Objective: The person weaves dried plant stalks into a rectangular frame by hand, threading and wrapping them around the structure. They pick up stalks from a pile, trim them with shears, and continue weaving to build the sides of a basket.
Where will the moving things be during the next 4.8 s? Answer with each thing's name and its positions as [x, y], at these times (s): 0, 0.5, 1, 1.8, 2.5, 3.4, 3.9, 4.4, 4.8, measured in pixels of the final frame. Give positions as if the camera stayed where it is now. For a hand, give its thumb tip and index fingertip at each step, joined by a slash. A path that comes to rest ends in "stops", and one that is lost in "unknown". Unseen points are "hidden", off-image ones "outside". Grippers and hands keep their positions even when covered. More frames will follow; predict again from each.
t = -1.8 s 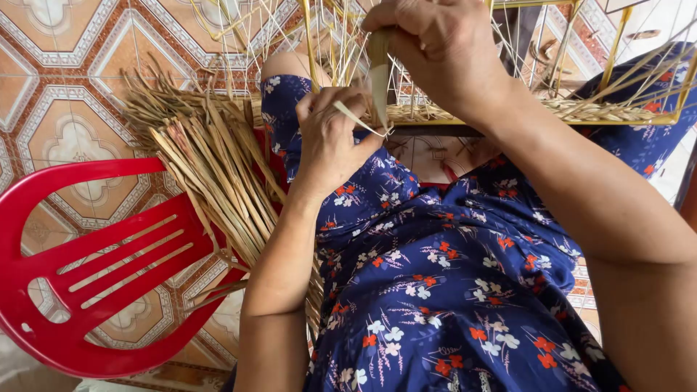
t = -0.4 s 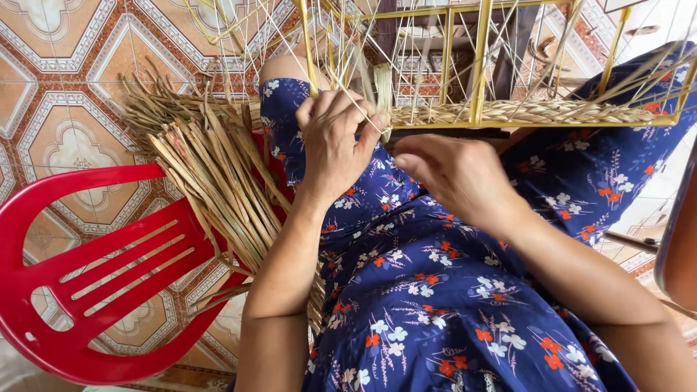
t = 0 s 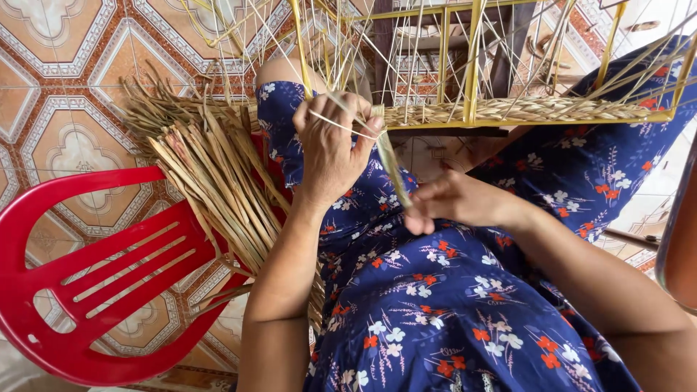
flat dried stalk: [393, 169] [427, 184] [343, 167] [371, 48] [383, 78] [383, 85] [379, 97] [385, 98] [389, 100]
left hand: [383, 116]/[368, 115] [383, 115]/[367, 117] [390, 132]/[386, 123] [382, 105]/[370, 107] [390, 126]/[376, 107] [388, 130]/[369, 101] [384, 129]/[368, 97] [375, 120]/[368, 120] [377, 112]/[369, 115]
right hand: [419, 205]/[412, 215] [417, 164]/[416, 189] [389, 185]/[381, 195] [404, 74]/[366, 56] [397, 71]/[398, 69] [396, 91]/[394, 88] [402, 108]/[419, 99] [423, 120]/[422, 101] [394, 134]/[379, 148]

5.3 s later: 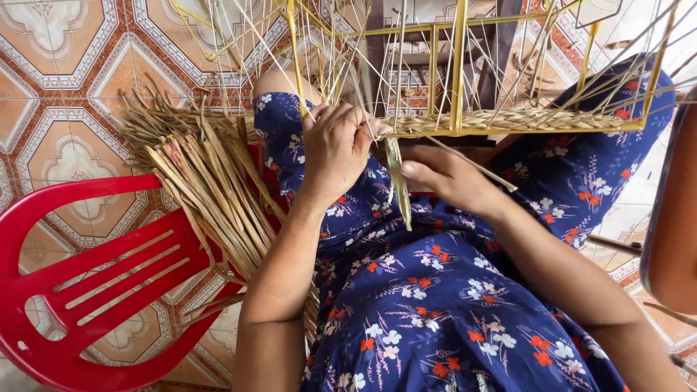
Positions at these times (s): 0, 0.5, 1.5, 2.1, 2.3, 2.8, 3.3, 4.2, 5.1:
flat dried stalk: [399, 180] [397, 182] [385, 95] [393, 104] [393, 106] [392, 114] [395, 121] [393, 119] [398, 105]
left hand: [379, 122]/[368, 126] [372, 129]/[376, 132] [380, 110]/[365, 124] [396, 138]/[373, 125] [394, 141]/[380, 121] [385, 139]/[369, 101] [394, 124]/[381, 126] [401, 133]/[386, 128] [365, 138]/[348, 127]
right hand: [403, 176]/[394, 166] [393, 183]/[392, 204] [401, 94]/[370, 77] [396, 92]/[386, 83] [407, 88]/[400, 88] [397, 91]/[388, 86] [410, 154]/[408, 156] [410, 194]/[403, 213] [409, 88]/[404, 75]

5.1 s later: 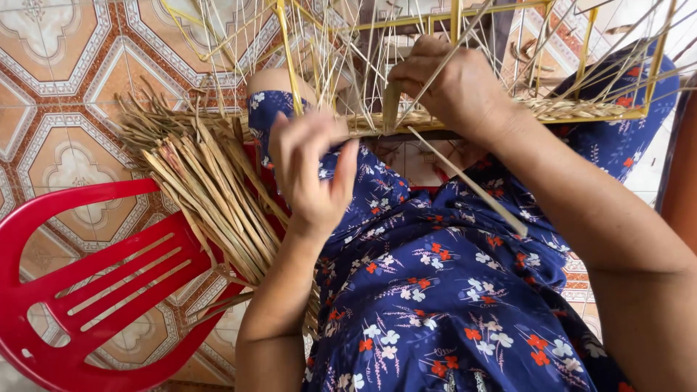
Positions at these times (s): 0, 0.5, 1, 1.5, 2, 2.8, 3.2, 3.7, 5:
flat dried stalk: [391, 105] [394, 106] [391, 111] [391, 110] [391, 117] [399, 141] [453, 192] [405, 143] [402, 114]
left hand: [356, 139]/[339, 130] [404, 135]/[387, 124] [400, 134]/[377, 122] [399, 128]/[381, 120] [397, 136]/[377, 119] [387, 121]/[380, 129] [400, 136]/[405, 125] [401, 133]/[394, 126] [406, 141]/[386, 113]
right hand: [401, 88]/[395, 74] [399, 95]/[395, 84] [395, 100]/[391, 89] [399, 101]/[398, 89] [398, 119]/[402, 93] [405, 151]/[398, 149] [449, 174]/[449, 196] [426, 144]/[415, 149] [412, 98]/[400, 78]

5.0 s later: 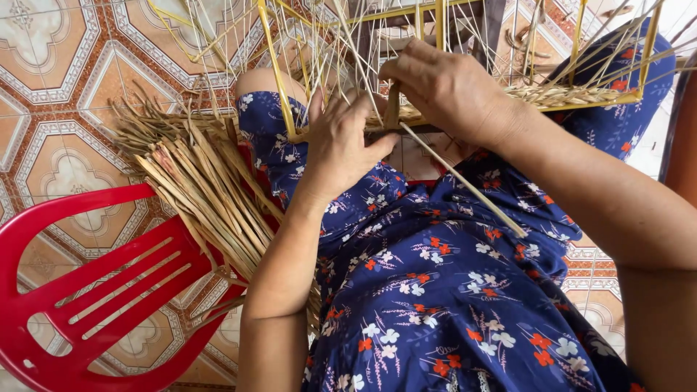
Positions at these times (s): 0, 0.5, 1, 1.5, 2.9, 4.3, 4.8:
flat dried stalk: [392, 107] [392, 112] [394, 120] [392, 116] [399, 119] [406, 115] [411, 122]
left hand: [398, 135]/[376, 107] [397, 128]/[374, 96] [394, 127]/[375, 118] [388, 119]/[378, 114] [402, 106]/[394, 115] [409, 131]/[387, 103] [406, 112]/[399, 115]
right hand: [401, 90]/[388, 70] [398, 105]/[387, 94] [396, 114]/[389, 109] [420, 144]/[420, 124] [415, 136]/[406, 121] [414, 109]/[422, 97] [431, 146]/[441, 136]

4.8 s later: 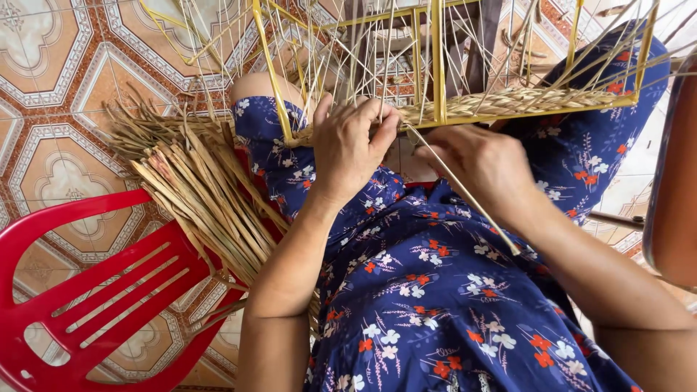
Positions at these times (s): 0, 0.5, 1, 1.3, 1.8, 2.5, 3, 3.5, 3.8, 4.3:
flat dried stalk: [403, 123] [408, 141] [411, 117] [407, 123] [409, 115] [408, 129] [413, 126] [414, 131] [420, 134] [421, 117]
left hand: [397, 114]/[391, 117] [393, 107]/[397, 109] [405, 119]/[396, 112] [403, 106]/[397, 117] [394, 106]/[389, 126] [411, 142]/[389, 103] [410, 129]/[400, 121] [412, 119]/[400, 123] [403, 115]/[404, 115] [412, 122]/[405, 115]
right hand: [423, 148]/[433, 138] [413, 153]/[416, 175] [436, 119]/[426, 105] [438, 127]/[422, 110] [423, 116]/[420, 99] [424, 121]/[417, 112] [445, 147]/[434, 127] [422, 135]/[418, 142] [436, 139]/[435, 148] [435, 130]/[437, 114]

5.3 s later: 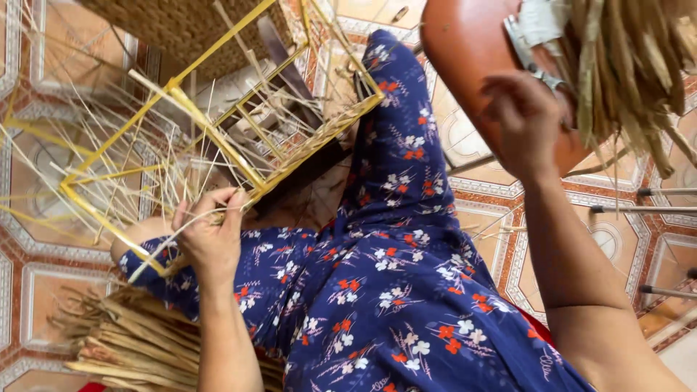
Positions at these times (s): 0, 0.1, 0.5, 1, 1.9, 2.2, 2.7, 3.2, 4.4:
yellow wire basket frame: [212, 136] [212, 133] [225, 127] [208, 157] [208, 157] [208, 157] [217, 176] [209, 191] [223, 178]
long pale dried stalk: hidden hidden [596, 27] [499, 84] [416, 184] [470, 196] [368, 190] [345, 188] [348, 168]
left hand: [241, 192]/[236, 195] [241, 191]/[235, 195] [239, 198]/[224, 187] [330, 228]/[321, 209] [319, 268]/[315, 249] [270, 234]/[248, 219] [263, 211]/[248, 214] [239, 225]/[230, 220] [259, 212]/[251, 216]
right hand: [494, 89]/[487, 81] [561, 55]/[559, 44] [596, 46]/[608, 43] [516, 44]/[517, 55] [498, 22]/[478, 24] [464, 101]/[451, 92] [284, 207]/[282, 200] [272, 214]/[275, 205] [298, 217]/[292, 202]

